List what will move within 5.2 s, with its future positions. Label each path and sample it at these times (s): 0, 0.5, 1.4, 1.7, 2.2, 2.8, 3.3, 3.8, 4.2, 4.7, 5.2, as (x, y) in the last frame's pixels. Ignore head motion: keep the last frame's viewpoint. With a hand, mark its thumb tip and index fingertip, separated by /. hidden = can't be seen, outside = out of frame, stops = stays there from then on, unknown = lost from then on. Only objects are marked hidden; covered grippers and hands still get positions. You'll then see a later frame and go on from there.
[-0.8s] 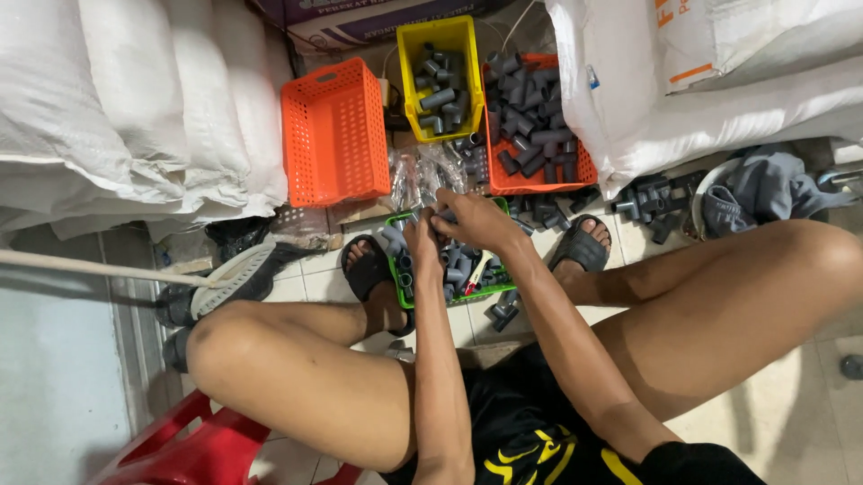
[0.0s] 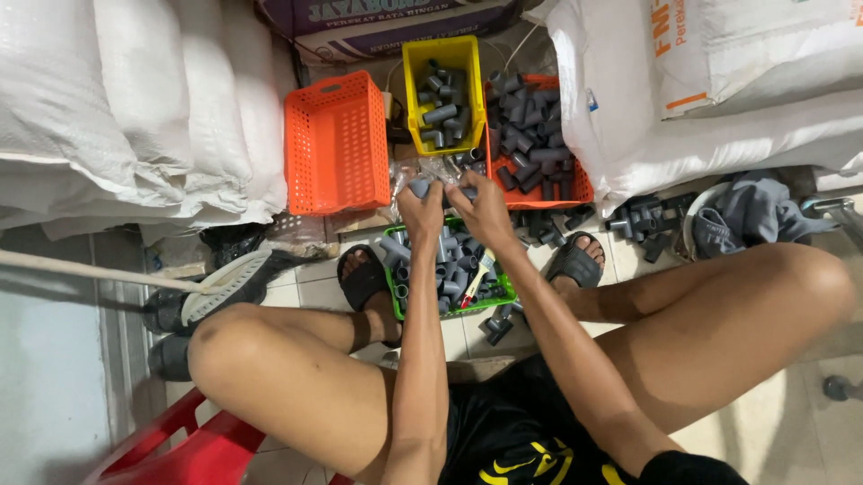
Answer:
light gray PVC pipe fitting: (421, 187) (415, 193) (421, 202) (425, 210) (430, 216) (429, 213) (416, 220) (425, 215) (417, 211) (420, 216) (403, 218)
dark gray PVC tee fitting: (467, 194) (465, 200) (461, 191) (467, 205) (474, 211) (470, 214) (462, 215) (466, 217) (459, 211) (456, 218) (450, 202)
left hand: (441, 185)/(435, 183) (438, 186)/(434, 188) (456, 188)/(447, 200) (449, 197)/(441, 206) (456, 212)/(449, 215) (456, 204)/(451, 215) (439, 214)/(428, 218) (441, 207)/(438, 213) (442, 191)/(438, 201) (447, 205)/(437, 207) (436, 208)/(413, 215)
right hand: (446, 189)/(456, 195) (444, 193)/(455, 201) (460, 191)/(456, 183) (460, 216)/(460, 195) (457, 214)/(463, 219) (458, 229)/(457, 211) (451, 234)/(450, 200) (455, 237)/(462, 242) (447, 224)/(460, 241) (454, 211)/(456, 232) (458, 205)/(459, 187)

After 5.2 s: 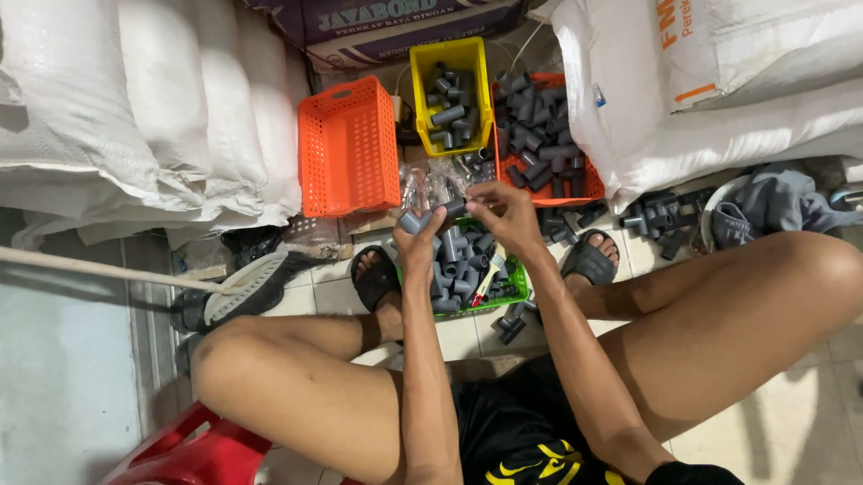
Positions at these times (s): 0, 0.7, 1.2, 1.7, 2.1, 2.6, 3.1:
light gray PVC pipe fitting: (413, 222) (423, 222) (424, 219) (433, 218) (437, 219) stops
dark gray PVC tee fitting: (457, 206) (471, 219) (474, 220) (474, 221) (469, 225) (482, 217) (482, 217)
left hand: (444, 212)/(423, 219) (450, 205)/(455, 204) (438, 212)/(428, 214) (453, 212)/(450, 221) (451, 211)/(449, 217) (448, 217)/(446, 219) (451, 219)/(449, 225)
right hand: (465, 209)/(466, 191) (451, 218)/(459, 224) (452, 221)/(461, 225) (464, 216)/(468, 226) stops

